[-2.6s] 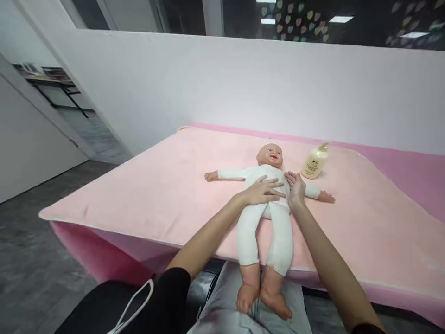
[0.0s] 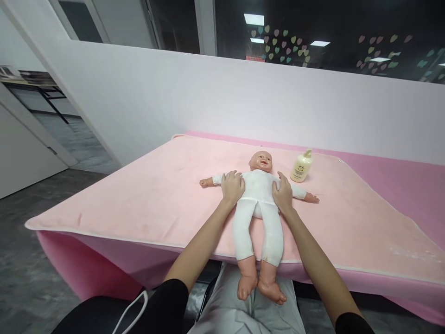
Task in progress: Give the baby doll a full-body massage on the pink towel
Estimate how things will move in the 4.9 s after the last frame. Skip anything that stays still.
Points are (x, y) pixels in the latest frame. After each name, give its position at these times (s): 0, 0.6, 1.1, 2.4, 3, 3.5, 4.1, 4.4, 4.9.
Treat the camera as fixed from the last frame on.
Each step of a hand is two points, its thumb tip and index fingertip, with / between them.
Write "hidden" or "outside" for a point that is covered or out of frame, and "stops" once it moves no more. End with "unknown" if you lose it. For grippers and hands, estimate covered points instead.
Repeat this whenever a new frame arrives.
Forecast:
left hand: (244, 180)/(244, 175) (233, 178)/(227, 172) (225, 175)/(220, 177) (236, 171)/(228, 165) (252, 181)/(249, 166) (242, 171)/(238, 163) (246, 176)/(250, 166) stops
right hand: (273, 182)/(275, 173) (285, 184)/(290, 189) (297, 186)/(303, 185) (286, 182)/(298, 177) (277, 187)/(276, 173) (285, 183)/(297, 170) (280, 186)/(279, 170) stops

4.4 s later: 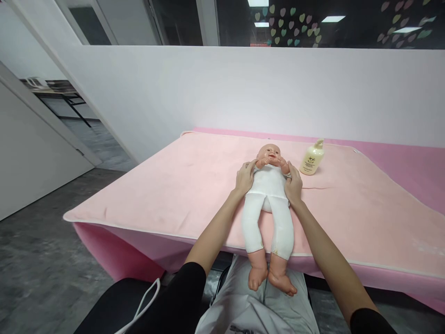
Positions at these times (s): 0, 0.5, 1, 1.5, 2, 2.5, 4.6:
left hand: (253, 169)/(258, 160) (252, 168)/(255, 158) (252, 169)/(256, 160) (251, 169)/(255, 161) (251, 171)/(256, 161) (251, 170)/(256, 160) (237, 163)/(235, 159)
right hand: (289, 180)/(287, 162) (289, 179)/(286, 162) (288, 180)/(283, 165) (289, 181)/(283, 167) (288, 180)/(281, 168) (289, 180)/(283, 167) (299, 172)/(306, 166)

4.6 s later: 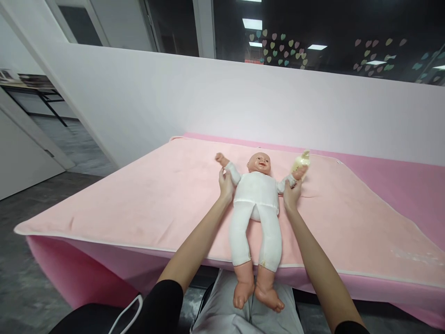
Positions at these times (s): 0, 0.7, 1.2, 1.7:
left hand: (227, 170)/(226, 167) (244, 176)/(242, 168) (219, 176)/(212, 171) unknown
right hand: (288, 182)/(295, 175) (276, 187)/(275, 176) (296, 186)/(305, 184) (311, 188)/(323, 183)

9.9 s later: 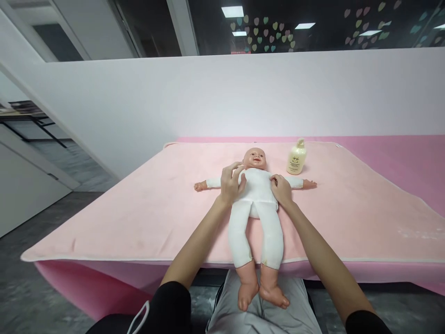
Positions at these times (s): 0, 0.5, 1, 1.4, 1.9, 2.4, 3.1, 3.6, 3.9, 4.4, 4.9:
left hand: (242, 175)/(244, 167) (236, 181)/(240, 180) stops

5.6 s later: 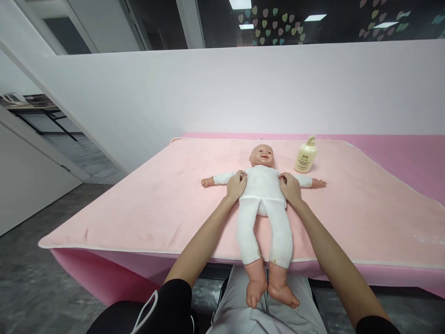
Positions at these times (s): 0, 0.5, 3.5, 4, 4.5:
right hand: (283, 179)/(277, 179) (283, 179)/(277, 179) (285, 174)/(286, 174) (286, 173)/(286, 174) (285, 173)/(284, 171)

